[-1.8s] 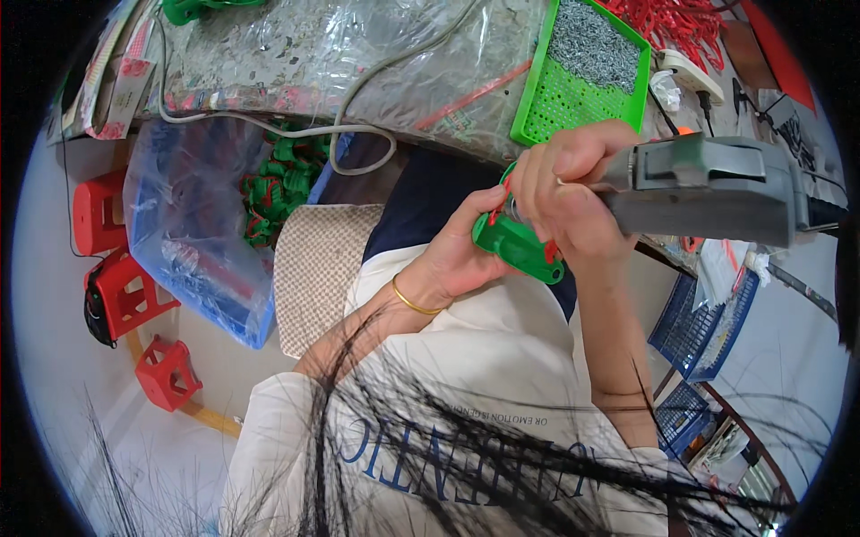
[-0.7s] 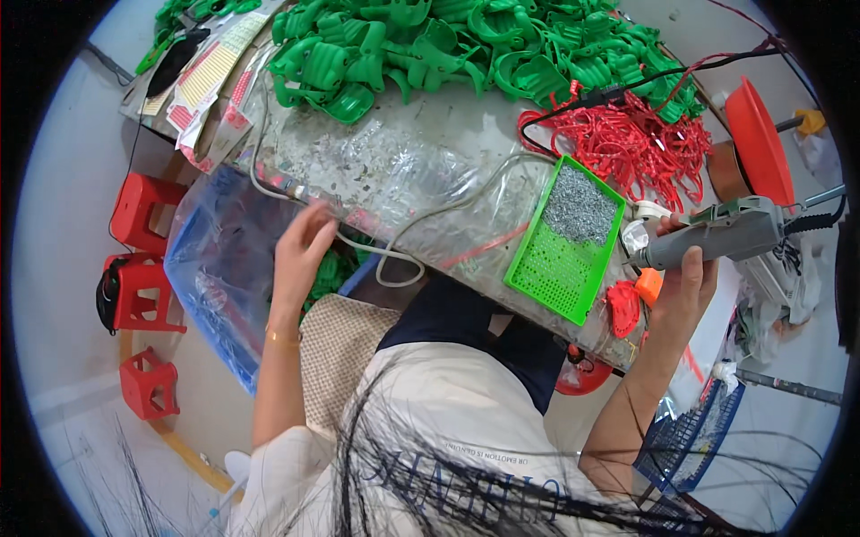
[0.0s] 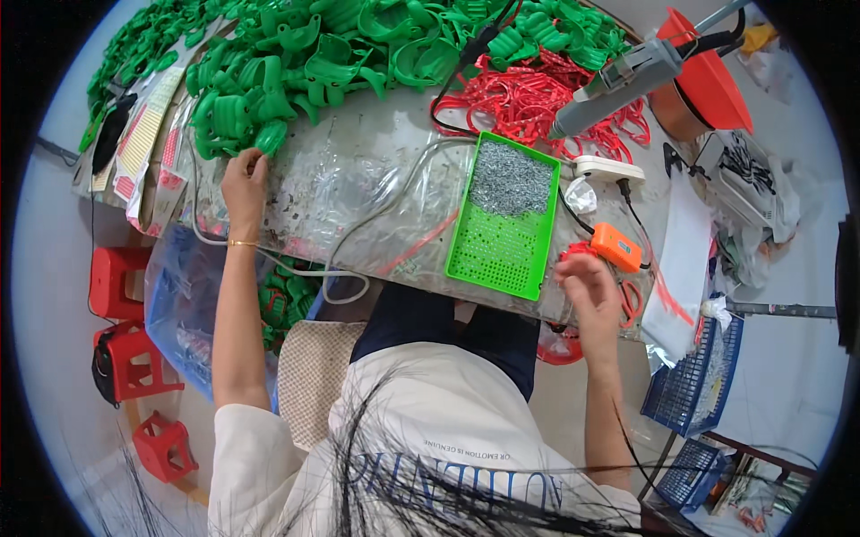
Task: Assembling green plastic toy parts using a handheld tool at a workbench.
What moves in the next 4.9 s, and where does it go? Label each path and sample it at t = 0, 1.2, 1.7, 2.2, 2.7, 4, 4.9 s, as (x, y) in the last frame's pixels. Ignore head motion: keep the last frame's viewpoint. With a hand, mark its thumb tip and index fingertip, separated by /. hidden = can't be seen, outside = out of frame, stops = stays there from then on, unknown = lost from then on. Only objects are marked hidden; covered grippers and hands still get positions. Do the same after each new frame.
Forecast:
green plastic toy jaw: (271, 136) (474, 331) (442, 314) (444, 320) (469, 343) (459, 350) (458, 378)
red U-shaped toy teeth strip: hidden hidden hidden hidden hidden (480, 353) (475, 386)
left hand: (264, 160)/(258, 155) (448, 276)/(484, 289) (403, 282)/(461, 287) (401, 296)/(460, 283) (444, 331)/(491, 318) (435, 320)/(469, 311) (434, 340)/(478, 336)
right hand: (576, 280)/(578, 257) (501, 315)/(484, 280) (558, 169)/(556, 161) (547, 138)/(549, 128) (570, 92)/(569, 88) (492, 330)/(486, 316) (497, 363)/(498, 360)

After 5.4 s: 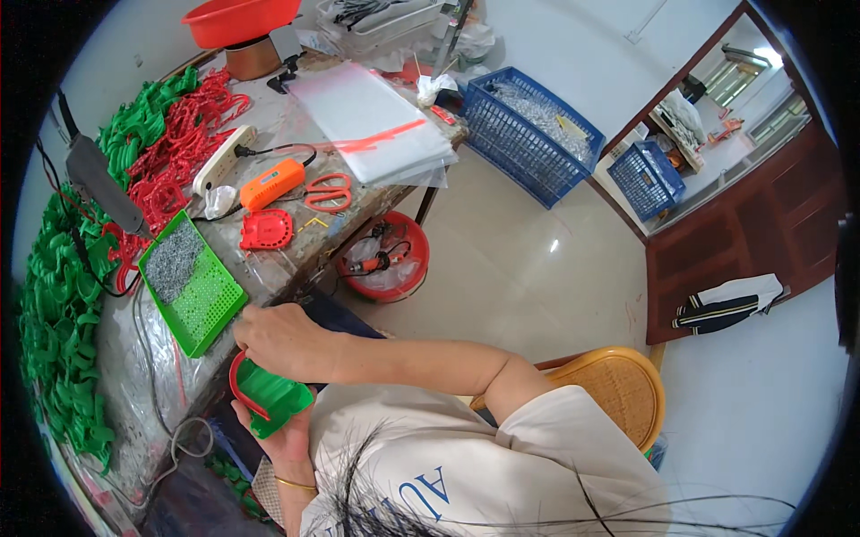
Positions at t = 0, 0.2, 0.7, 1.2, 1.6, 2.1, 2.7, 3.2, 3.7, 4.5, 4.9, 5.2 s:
green plastic toy jaw: (274, 396) (271, 397) (259, 388) (248, 379) (244, 379) (241, 378) (243, 371) (230, 354) (230, 352) (221, 361) (219, 367) (226, 364)
red U-shaped toy teeth strip: (236, 376) (235, 377) (222, 368) (253, 344) (255, 354) (254, 352) (247, 347) (246, 328) (224, 333) (204, 343) (197, 346) (205, 343)
left hand: (229, 403)/(253, 364) (229, 401)/(249, 365) (222, 399)/(236, 363) (221, 398)/(233, 351) (224, 400)/(227, 351) (225, 400)/(223, 352) (231, 393)/(223, 346) (230, 366)/(214, 327) (205, 364)/(216, 326) (210, 375)/(210, 334) (196, 384)/(215, 336) (203, 386)/(218, 345)
right hand: (253, 349)/(253, 346) (251, 352)/(253, 346) (256, 352)/(260, 343) (256, 335)/(254, 331) (260, 339)/(257, 335) (259, 337)/(258, 334) (259, 334)/(260, 329) (253, 316)/(254, 313) (242, 317)/(239, 302) (224, 367)/(217, 355) (227, 320)/(225, 314) (229, 338)/(228, 324)

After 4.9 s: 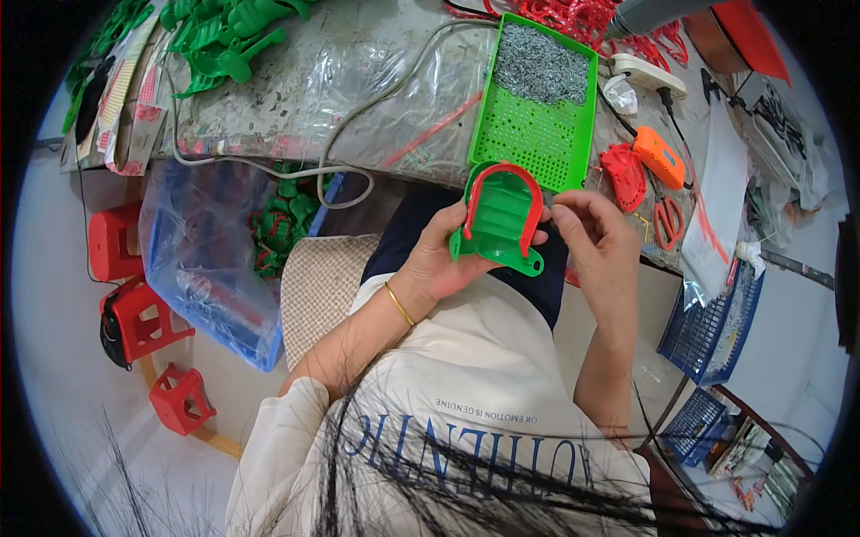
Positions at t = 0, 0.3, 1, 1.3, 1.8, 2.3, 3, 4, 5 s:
green plastic toy jaw: (500, 219) (501, 219) (490, 210) (486, 209) (487, 212) (497, 219) (490, 223) (486, 227) (492, 246)
red U-shaped toy teeth strip: (505, 175) (507, 177) (534, 209) (520, 206) (516, 207) (506, 195) (500, 200) (493, 200) (498, 209)
left hand: (465, 202)/(521, 185) (464, 208)/(501, 183) (471, 225)/(482, 164) (465, 220)/(478, 165) (468, 225)/(479, 168) (495, 245)/(481, 170) (501, 246)/(485, 176) (481, 239)/(471, 173) (464, 233)/(499, 192)
right hand: (562, 211)/(562, 199) (540, 217)/(547, 202) (537, 207)/(536, 195) (531, 207)/(528, 199) (530, 208)/(531, 202) (530, 212)/(532, 207) (522, 217)/(525, 212) (515, 225)/(521, 219) (528, 250)/(531, 209)

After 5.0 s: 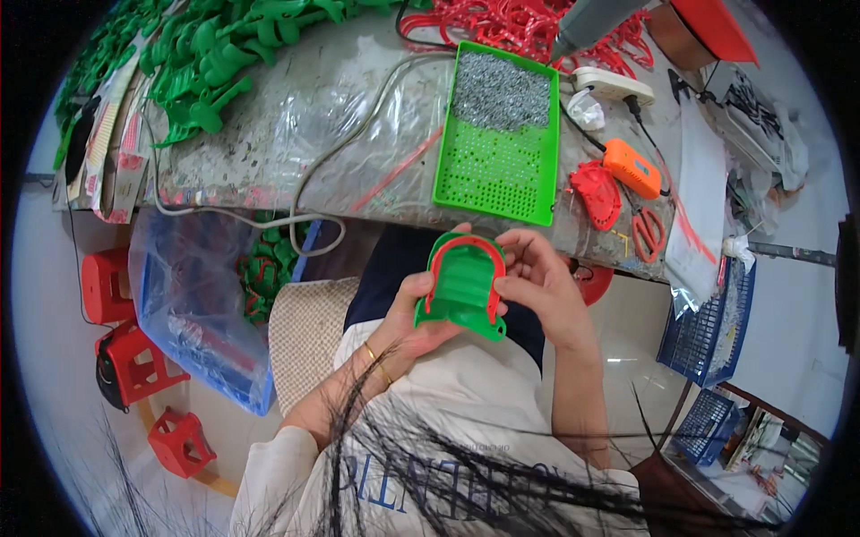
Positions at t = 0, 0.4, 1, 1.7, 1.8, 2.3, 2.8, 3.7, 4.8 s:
gray electric screwdriver: (598, 19) (598, 19) outside (598, 133) (587, 131) (575, 136) (577, 137) (581, 174) (569, 133)
green plastic toy jaw: (462, 285) (473, 307) (470, 281) (462, 268) (461, 267) (459, 265) (456, 264) (456, 271) (451, 265)
red U-shaped toy teeth strip: (466, 246) (480, 272) (474, 236) (466, 230) (465, 229) (462, 227) (459, 225) (458, 231) (453, 225)
left hand: (431, 275)/(468, 229) (446, 298)/(487, 253) (443, 265)/(481, 227) (431, 246)/(490, 247) (431, 246)/(490, 247) (426, 244)/(486, 245) (424, 242)/(484, 243) (422, 252)/(479, 235) (418, 246)/(480, 242)
right hand: (500, 284)/(501, 242) (503, 303)/(500, 263) outside (526, 122)/(536, 109) (519, 122)/(528, 108) (508, 125)/(517, 115) (511, 126)/(519, 114) (493, 162)/(501, 148) (500, 129)/(507, 117)

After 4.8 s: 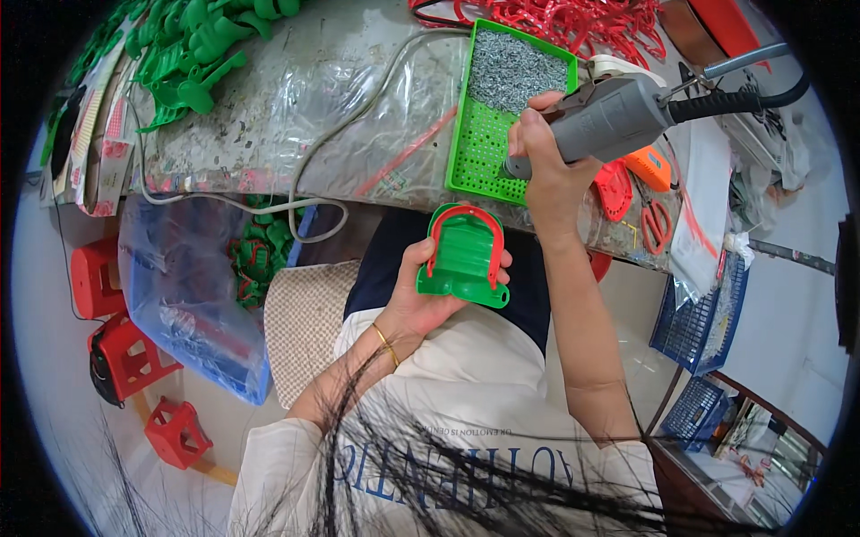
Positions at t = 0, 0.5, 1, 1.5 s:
gray electric screwdriver: (598, 125) (618, 136) (632, 241) (637, 258)
right hand: (525, 114)/(533, 101) (544, 117)/(549, 103) (543, 223)/(549, 197) (538, 233)/(548, 216)

